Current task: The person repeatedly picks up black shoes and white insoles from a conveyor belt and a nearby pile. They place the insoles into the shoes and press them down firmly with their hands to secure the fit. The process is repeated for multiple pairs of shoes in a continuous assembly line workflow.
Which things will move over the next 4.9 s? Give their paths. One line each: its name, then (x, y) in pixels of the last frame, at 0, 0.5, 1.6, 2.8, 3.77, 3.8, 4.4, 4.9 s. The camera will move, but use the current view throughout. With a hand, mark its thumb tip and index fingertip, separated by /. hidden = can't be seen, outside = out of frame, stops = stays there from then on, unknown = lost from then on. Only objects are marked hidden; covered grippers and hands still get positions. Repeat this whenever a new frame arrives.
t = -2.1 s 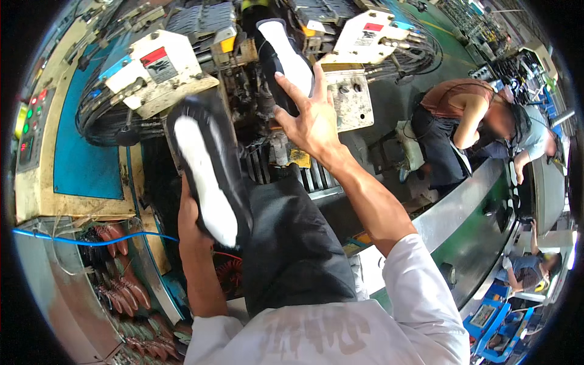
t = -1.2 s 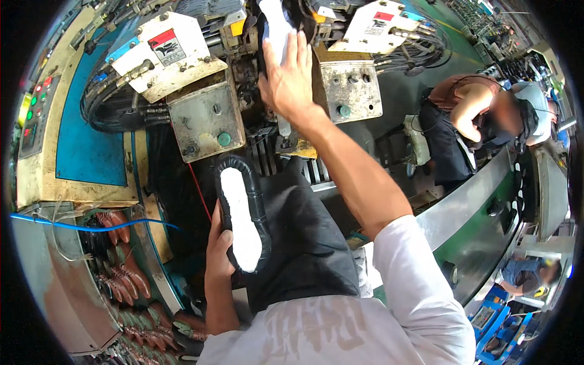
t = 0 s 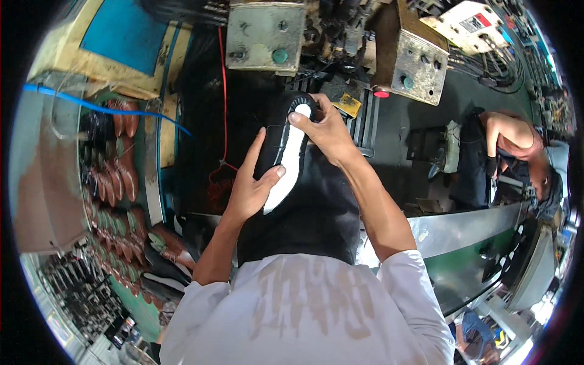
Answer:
black shoe with white insole: (286, 153) (206, 215) hidden hidden hidden hidden hidden hidden
black shoe with white insole: hidden hidden hidden (408, 291) (368, 214) (361, 209) (335, 203) (350, 189)
left hand: (281, 170)/(263, 130) (219, 233)/(178, 211) (172, 311)/(159, 315) (273, 138)/(283, 125) (388, 166)/(393, 157) (377, 156)/(380, 149) (336, 151)/(336, 142) (338, 199)/(358, 188)
right hand: (288, 116)/(299, 102) (244, 139)/(240, 125) (293, 151)/(285, 142) (403, 296)/(419, 297) (394, 208)/(360, 190) (388, 202)/(353, 187) (331, 217)/(344, 194) (333, 212)/(376, 173)

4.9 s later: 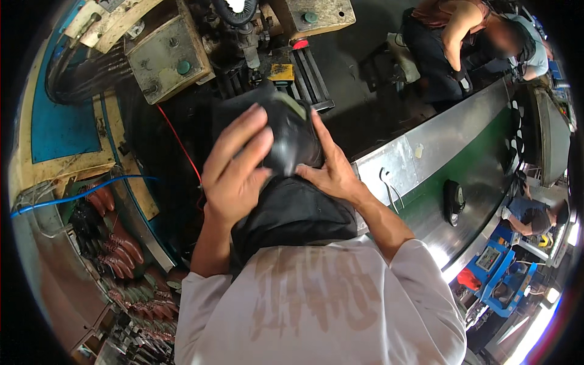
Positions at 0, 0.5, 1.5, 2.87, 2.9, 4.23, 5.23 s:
black shoe with white insole: (235, 9) (235, 9) outside (184, 133) (186, 130) (208, 99) (210, 339)
black shoe with white insole: (286, 135) (291, 122) outside outside outside hidden hidden
left hand: (269, 150)/(270, 124) (263, 87)/(265, 82) outside (173, 155)/(197, 139) (176, 151)/(199, 136) (233, 145)/(192, 106) (221, 327)/(209, 345)
right hand: (294, 169)/(314, 108) (301, 179)/(287, 148) (309, 68)/(306, 25) (215, 10)/outside (214, 7)/outside (224, 115)/(226, 97) (243, 119)/(239, 117)

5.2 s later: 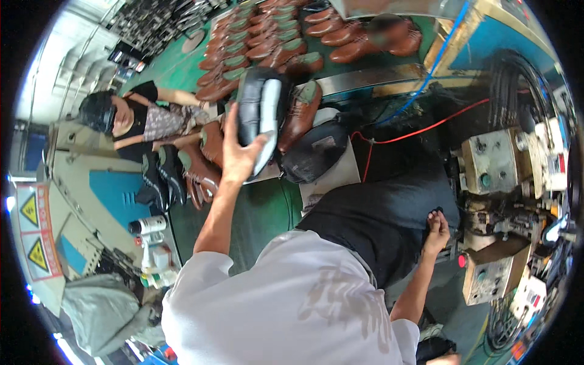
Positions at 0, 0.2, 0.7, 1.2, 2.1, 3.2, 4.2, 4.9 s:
black shoe with white insole: (261, 119) (211, 150) (172, 164) hidden hidden hidden hidden hidden
black shoe with white insole: hidden hidden hidden hidden (300, 355) (422, 302) (444, 277) (462, 262)
left hand: (267, 136)/(239, 105) (214, 147)/(192, 138) (183, 166)/(161, 158) (176, 138)/(172, 136) (436, 262)/(437, 267) (455, 302)/(460, 303) (416, 291)/(464, 278) (467, 262)/(487, 252)
right hand: (438, 216)/(437, 211) (442, 212)/(441, 207) (449, 215)/(447, 209) (443, 220)/(439, 211) (283, 346)/(288, 361) (421, 306)/(425, 284) (413, 254)/(439, 276) (431, 262)/(454, 269)

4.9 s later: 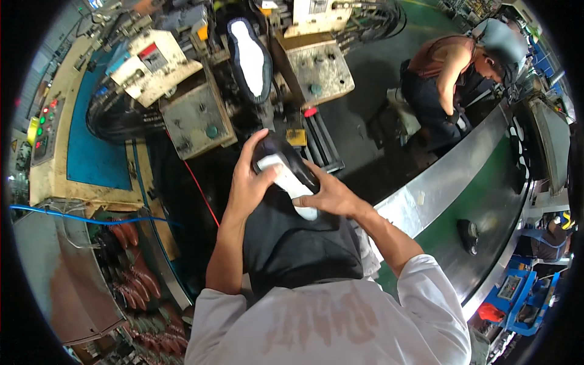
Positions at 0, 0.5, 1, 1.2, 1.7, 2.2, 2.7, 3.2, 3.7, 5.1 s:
black shoe with white insole: (249, 59) (249, 59) (249, 59) (241, 56) (173, 164) (200, 207) (223, 171) (241, 139) (258, 180) (282, 210)
black shoe with white insole: (286, 176) (292, 172) (326, 107) (303, 38) (251, 22) (246, 33) (233, 15) hidden hidden hidden
metal lasting pliers: (396, 237) (396, 237) hidden hidden hidden hidden hidden hidden hidden (293, 168)
left hand: (283, 173)/(269, 136) (264, 157)/(264, 150) (235, 76)/(230, 73) (235, 55)/(230, 48) (159, 183)/(162, 156) (189, 220)/(185, 195) (213, 192)/(206, 163) (245, 170)/(216, 141) (264, 207)/(239, 177) (288, 217)/(264, 196)
right hand: (298, 207)/(306, 159) (305, 224)/(291, 203) (325, 178)/(322, 148) (301, 118)/(298, 84) (247, 83)/(245, 55) (246, 97)/(245, 62) (232, 63)/(232, 33) (220, 44)/(225, 14) (256, 154)/(257, 138) (313, 179)/(314, 170)

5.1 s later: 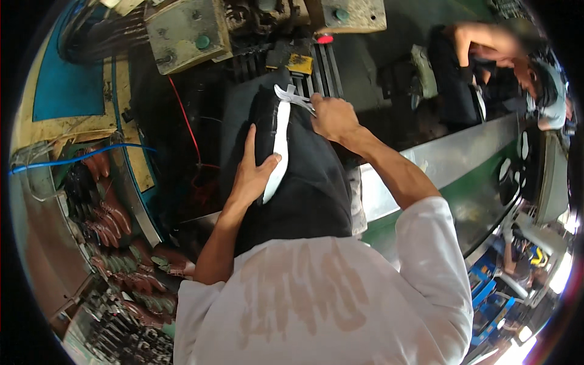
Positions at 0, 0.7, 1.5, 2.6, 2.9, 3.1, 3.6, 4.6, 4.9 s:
black shoe with white insole: (272, 146) (273, 148) (269, 149) (283, 133) (278, 140) (231, 175) (197, 327) hidden hidden
metal lasting pliers: (296, 99) (286, 91) (283, 97) (379, 183) hidden hidden hidden hidden (383, 193)
left hand: (277, 156)/(253, 126) (274, 157)/(252, 130) (270, 158)/(250, 132) (283, 185)/(258, 138) (276, 196)/(250, 154) (257, 222)/(206, 190) (209, 319)/(199, 337) (160, 261)/(149, 255) (262, 145)/(272, 123)
right hand: (316, 115)/(318, 105) (308, 99)/(311, 90) (305, 101)/(309, 92) (371, 189)/(383, 186) (355, 145)/(339, 107) (241, 159)/(227, 110) (245, 113)/(242, 112) (279, 132)/(272, 121) (395, 187)/(404, 180)

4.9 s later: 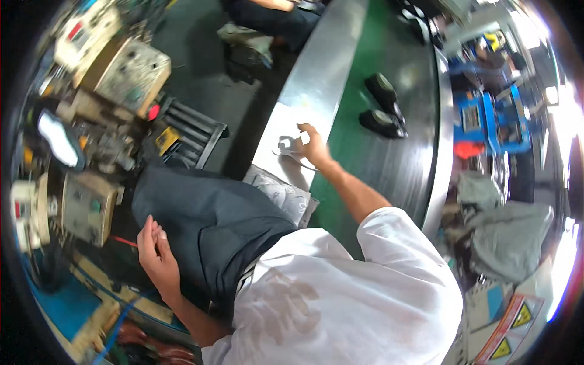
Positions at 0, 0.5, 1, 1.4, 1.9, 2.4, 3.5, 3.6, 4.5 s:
black shoe with white insole: (383, 124) (380, 123) (358, 149) (130, 222) (115, 270) (130, 252) (120, 253) (115, 257) (101, 289)
left hand: (157, 236)/(148, 219) (170, 214)/(169, 198) (230, 175)/(231, 157) (170, 155)/(158, 135) (139, 209)/(135, 199) (150, 206)/(144, 190) (172, 217)/(146, 197) (171, 225)/(143, 201) (128, 253)/(108, 234)
right hand: (298, 140)/(298, 128) (380, 137)/(388, 119) (361, 150)/(357, 151) (218, 157)/(202, 171) (157, 201)/(150, 181) (179, 217)/(174, 174) (204, 234)/(200, 187) (210, 242)/(202, 190) (178, 243)/(146, 202)

